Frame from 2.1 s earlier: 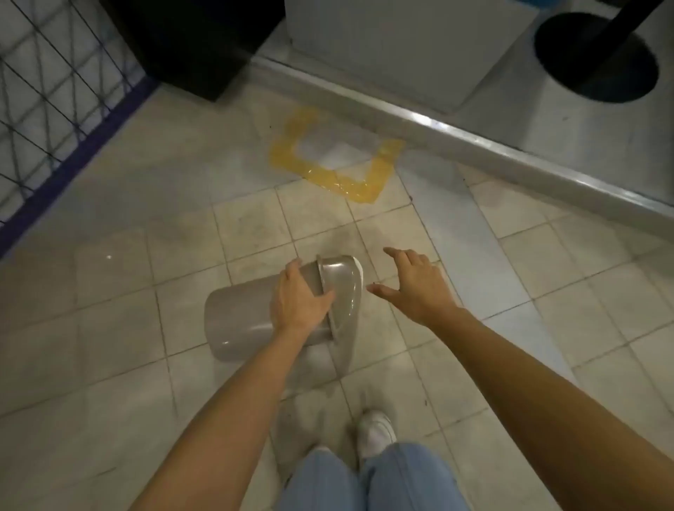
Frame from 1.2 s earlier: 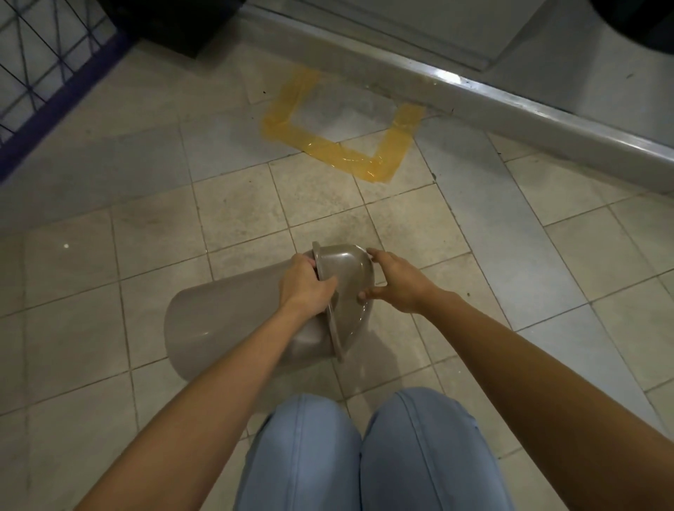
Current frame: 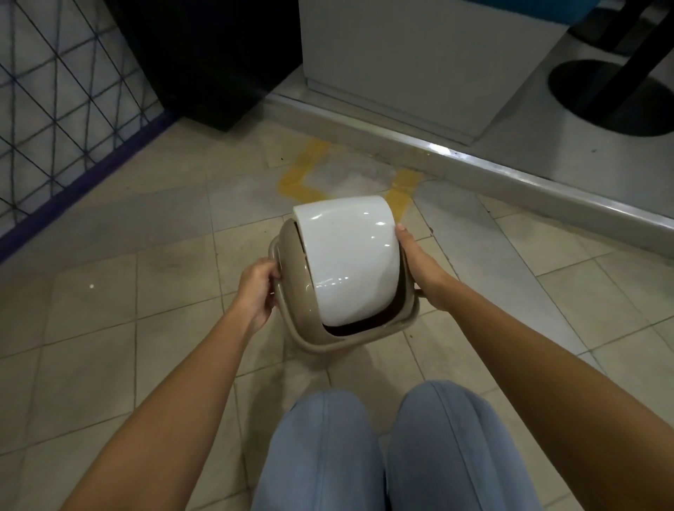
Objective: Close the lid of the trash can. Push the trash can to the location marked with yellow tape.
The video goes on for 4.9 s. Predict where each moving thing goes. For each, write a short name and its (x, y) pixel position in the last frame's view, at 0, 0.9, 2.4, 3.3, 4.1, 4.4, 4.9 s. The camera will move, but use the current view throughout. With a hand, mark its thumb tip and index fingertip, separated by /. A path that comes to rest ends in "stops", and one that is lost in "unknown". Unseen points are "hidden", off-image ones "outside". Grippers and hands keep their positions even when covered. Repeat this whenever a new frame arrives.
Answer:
beige trash can with white swing lid: (345, 279) (345, 279) (347, 210) (338, 162) (346, 150) (346, 150) (345, 141)
left hand: (276, 277)/(272, 276) (282, 281)/(269, 253) (317, 255)/(294, 195) (303, 199)/(293, 153) (302, 180)/(302, 153) (299, 161)/(304, 152) (298, 142)/(303, 138)
right hand: (398, 222)/(379, 245) (370, 299)/(383, 252) (377, 254)/(388, 199) (360, 205)/(382, 157) (374, 188)/(387, 146) (375, 187)/(384, 146) (369, 176)/(386, 136)

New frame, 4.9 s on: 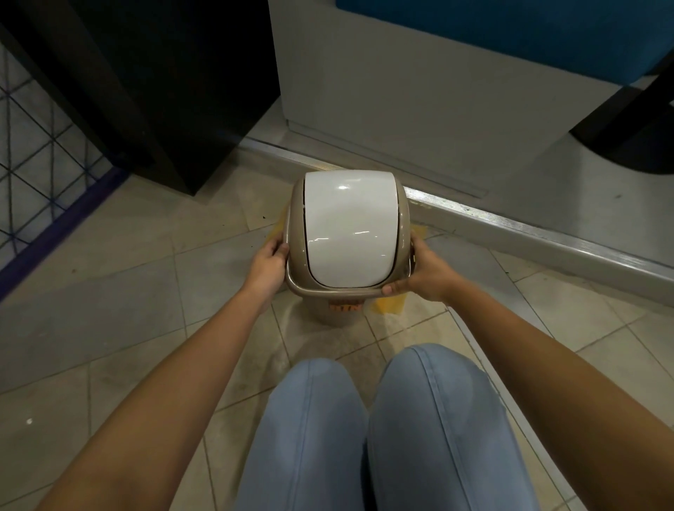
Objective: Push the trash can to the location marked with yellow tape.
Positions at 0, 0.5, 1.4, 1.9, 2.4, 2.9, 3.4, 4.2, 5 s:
beige trash can with white swing lid: (349, 244) (347, 236) (345, 225) (347, 211) (351, 193) (350, 175) (353, 176) (360, 161) (361, 161)
left hand: (286, 244)/(291, 231) (286, 229)/(293, 216) (301, 264)/(285, 220) (296, 237)/(285, 204) (297, 212)/(289, 182) (296, 196)/(291, 165) (319, 203)/(304, 164) (325, 184)/(313, 151) (327, 182)/(313, 149)
right hand: (383, 291)/(398, 229) (380, 281)/(398, 221) (368, 269)/(392, 218) (361, 252)/(391, 206) (360, 231)/(399, 189) (358, 218)/(401, 183) (361, 223)/(396, 184) (365, 204)/(402, 169) (371, 203)/(401, 177)

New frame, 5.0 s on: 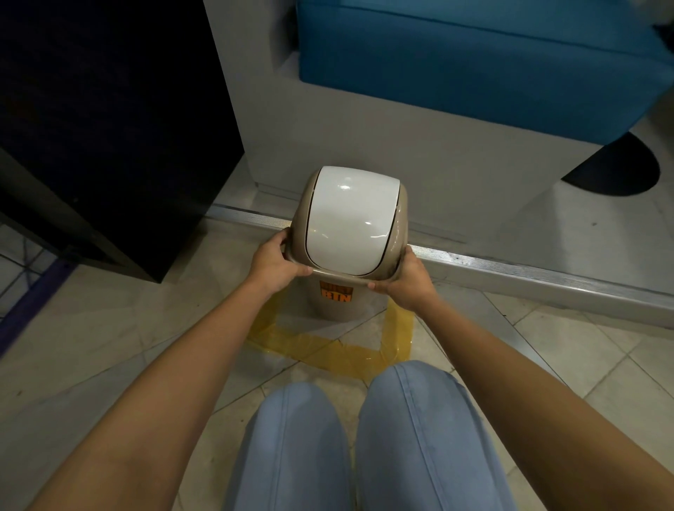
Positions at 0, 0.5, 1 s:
right hand: (365, 287)/(392, 250) (368, 283)/(394, 246) (366, 276)/(410, 238)

